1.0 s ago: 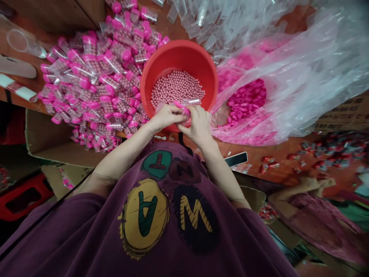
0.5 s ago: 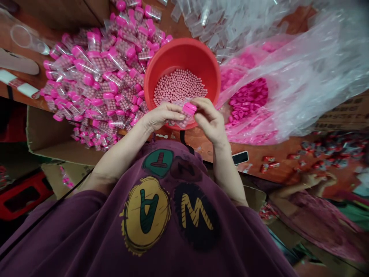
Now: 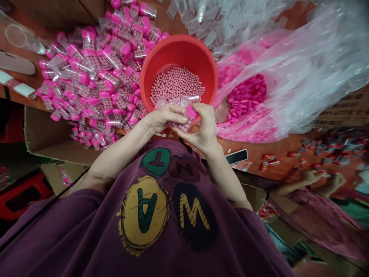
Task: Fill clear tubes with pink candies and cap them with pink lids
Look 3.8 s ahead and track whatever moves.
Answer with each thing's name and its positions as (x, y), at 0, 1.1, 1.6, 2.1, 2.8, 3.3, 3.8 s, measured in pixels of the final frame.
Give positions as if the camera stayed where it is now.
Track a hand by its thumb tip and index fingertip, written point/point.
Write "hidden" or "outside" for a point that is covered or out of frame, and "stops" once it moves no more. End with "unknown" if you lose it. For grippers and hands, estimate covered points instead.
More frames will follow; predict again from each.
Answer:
clear candy tube: (186, 122) (181, 117) (176, 119) (144, 64) hidden hidden hidden
pink lid: (191, 112) (185, 108) (180, 109) (145, 53) hidden hidden hidden
clear candy tube: hidden hidden hidden (153, 108) (174, 113) (198, 117) (207, 114)
left hand: (190, 121)/(188, 123) (185, 114)/(183, 118) (183, 113)/(177, 116) (156, 99)/(159, 101) (181, 110)/(179, 105) (205, 113)/(202, 114) (213, 121)/(210, 112)
right hand: (174, 129)/(188, 104) (173, 122)/(182, 106) (170, 122)/(177, 107) (142, 74)/(156, 40) (224, 112)/(220, 111) (230, 99)/(234, 101) (224, 115)/(222, 114)

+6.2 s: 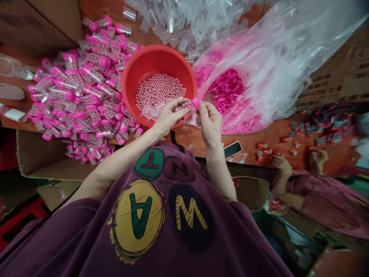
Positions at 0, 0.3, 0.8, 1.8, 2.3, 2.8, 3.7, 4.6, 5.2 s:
clear candy tube: (186, 107) (185, 106) (185, 109) (177, 123) (148, 102) hidden hidden hidden hidden
pink lid: (195, 103) (194, 103) (192, 105) (187, 125) (151, 91) hidden hidden hidden hidden
clear candy tube: hidden hidden hidden hidden hidden (124, 101) (181, 109) (181, 115) (181, 121)
pink lid: hidden hidden hidden hidden hidden hidden (190, 102) (185, 108) (189, 123)
left hand: (191, 110)/(190, 102) (189, 112)/(189, 100) (191, 105)/(190, 107) (185, 123)/(186, 121) (150, 96)/(148, 98) (117, 80)/(124, 95) (185, 103)/(186, 103) (186, 106)/(188, 106) (192, 122)/(190, 122)
right hand: (202, 103)/(194, 105) (199, 104)/(194, 98) (194, 108)/(188, 102) (194, 97)/(173, 97) (186, 101)/(180, 107) (207, 112)/(204, 111) (189, 106)/(188, 101) (188, 113)/(182, 104) (199, 97)/(178, 89)

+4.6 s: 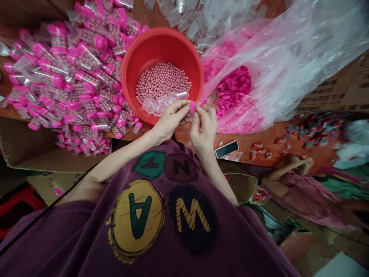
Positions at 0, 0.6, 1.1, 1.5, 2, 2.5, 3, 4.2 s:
clear candy tube: (187, 115) (187, 122) (167, 108) hidden hidden hidden hidden hidden
pink lid: (193, 107) (196, 124) (174, 105) hidden hidden hidden hidden hidden
clear candy tube: hidden hidden hidden hidden (162, 95) (180, 78) (145, 85) (159, 114)
left hand: (193, 105)/(195, 105) (200, 125)/(197, 124) (175, 101)/(174, 103) (92, 58)/(82, 44) (159, 94)/(158, 90) (136, 86)/(136, 82) (131, 88)/(130, 83) (164, 108)/(163, 111)
right hand: (196, 114)/(190, 103) (211, 98)/(186, 84) (201, 96)/(185, 93) (170, 96)/(168, 93) (163, 95)/(162, 89) (181, 77)/(177, 78) (147, 90)/(142, 80) (203, 100)/(199, 97)

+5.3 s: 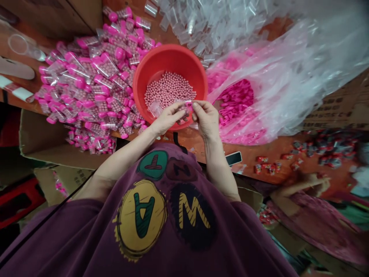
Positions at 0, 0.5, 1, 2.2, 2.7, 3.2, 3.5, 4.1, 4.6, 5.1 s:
clear candy tube: (183, 114) (182, 109) (182, 114) (175, 120) (168, 121) (116, 84) hidden hidden hidden hidden
pink lid: (189, 105) (189, 100) (187, 107) (180, 116) (169, 116) (121, 77) hidden hidden hidden hidden
clear candy tube: hidden hidden hidden hidden hidden hidden hidden hidden (168, 101) (188, 88)
left hand: (188, 110)/(190, 104) (188, 105)/(187, 102) (191, 107)/(189, 109) (182, 114)/(180, 117) (174, 113)/(173, 115) (124, 85)/(118, 76) (159, 106)/(161, 100) (167, 117)/(169, 108) (167, 102)/(167, 96) (142, 95)/(140, 87)
right hand: (195, 101)/(192, 102) (190, 104)/(189, 95) (189, 109)/(184, 104) (194, 96)/(185, 97) (166, 126)/(167, 113) (160, 101)/(155, 99) (168, 100)/(164, 97) (186, 107)/(185, 101) (170, 100)/(165, 99) (185, 86)/(182, 88)

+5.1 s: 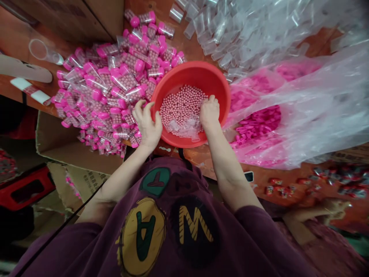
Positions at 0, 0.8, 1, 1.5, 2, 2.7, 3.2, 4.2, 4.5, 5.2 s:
clear candy tube: (205, 103) (180, 111) (179, 109) (186, 122) (194, 144) (204, 144) (204, 142) (198, 144) (197, 141) (130, 103)
pink lid: hidden hidden hidden hidden hidden hidden (210, 130) (204, 135) (201, 134) (138, 101)
left hand: (157, 113)/(156, 104) (173, 111)/(173, 101) (177, 112)/(180, 103) (183, 129)/(190, 121) (204, 144)/(202, 142) (214, 148)/(213, 140) (213, 145)/(213, 141) (204, 138)/(201, 143) (206, 141)/(203, 141) (140, 107)/(139, 100)
right hand: (202, 100)/(198, 101) (173, 114)/(175, 104) (184, 112)/(181, 103) (186, 124)/(183, 123) (238, 132)/(231, 127) (229, 129)/(228, 129) (215, 142)/(212, 139) (185, 157)/(199, 128) (189, 149)/(196, 130) (191, 114)/(192, 110)

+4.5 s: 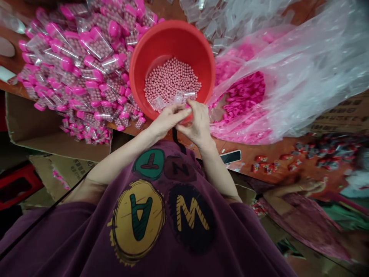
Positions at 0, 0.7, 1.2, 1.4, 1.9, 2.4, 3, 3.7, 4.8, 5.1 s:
red plastic basin of pink candies: (172, 72) (172, 72) (172, 72) (172, 72) (172, 72) (172, 72) (173, 70) (171, 64) (172, 72) (172, 73)
clear candy tube: (184, 114) (109, 74) (115, 62) stops
pink lid: (188, 107) (119, 73) (125, 62) stops
clear candy tube: hidden (185, 90) (163, 88) (166, 87) (168, 85) (171, 89) (181, 67) (166, 60) (169, 60) (169, 60)
left hand: (191, 110)/(189, 111) (119, 75)/(119, 69) (161, 98)/(158, 88) (166, 98)/(166, 88) (168, 88)/(170, 85) (165, 88)/(169, 82) (140, 77)/(132, 64) (149, 72)/(155, 67) (140, 91)/(135, 80) (163, 88)/(161, 78)
right hand: (175, 121)/(182, 100) (178, 89)/(179, 86) (160, 90)/(164, 89) (167, 85)/(167, 89) (168, 96)/(166, 86) (173, 99)/(170, 89) (184, 77)/(181, 77) (165, 69)/(169, 54) (173, 90)/(172, 80) (165, 90)/(165, 79)

